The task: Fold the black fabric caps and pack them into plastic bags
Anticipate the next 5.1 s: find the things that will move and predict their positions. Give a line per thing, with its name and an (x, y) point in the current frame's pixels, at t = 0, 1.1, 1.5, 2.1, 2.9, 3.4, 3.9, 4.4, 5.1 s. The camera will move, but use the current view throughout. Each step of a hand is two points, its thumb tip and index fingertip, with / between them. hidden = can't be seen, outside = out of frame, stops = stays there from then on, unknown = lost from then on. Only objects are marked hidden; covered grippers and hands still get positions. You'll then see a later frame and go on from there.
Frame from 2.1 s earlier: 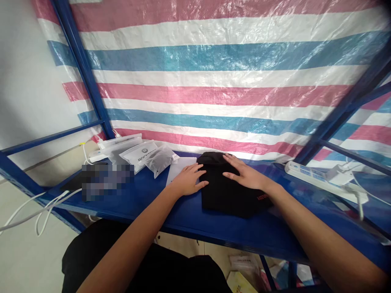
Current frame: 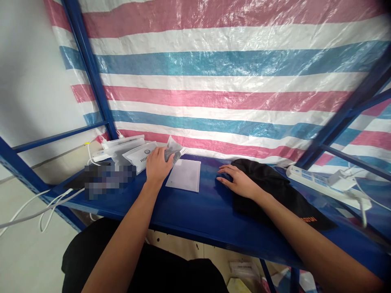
frosted plastic zip bag: (171, 152) (199, 171) (201, 168) (209, 168) (211, 167) (206, 165) (209, 168) (209, 163) (186, 158)
folded black fabric cap: hidden hidden hidden hidden hidden (207, 167) (218, 174) (226, 162) (224, 155)
left hand: (173, 154)/(169, 150) (198, 177)/(197, 165) (189, 168)/(193, 161) (206, 175)/(208, 171) (197, 165)/(199, 169) (192, 164)/(192, 167) (208, 177)/(212, 178) (200, 162)/(188, 145) (175, 147)/(169, 162)
right hand: (218, 179)/(217, 175) (217, 180)/(215, 163) (223, 171)/(216, 171) (214, 179)/(209, 174) (225, 168)/(223, 169) (225, 169)/(224, 170) (216, 182)/(213, 167) (219, 171)/(218, 165) (237, 155)/(233, 153)

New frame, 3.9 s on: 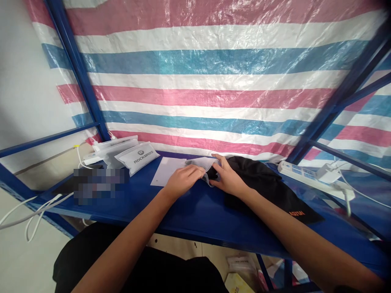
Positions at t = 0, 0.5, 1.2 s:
frosted plastic zip bag: (203, 167) (203, 162) (180, 157)
folded black fabric cap: (211, 173) (219, 160) (218, 153)
left hand: (201, 175)/(205, 177) (194, 161)/(181, 144) (168, 147)/(162, 162)
right hand: (210, 180)/(207, 166) (213, 169)/(212, 164) (230, 152)/(226, 151)

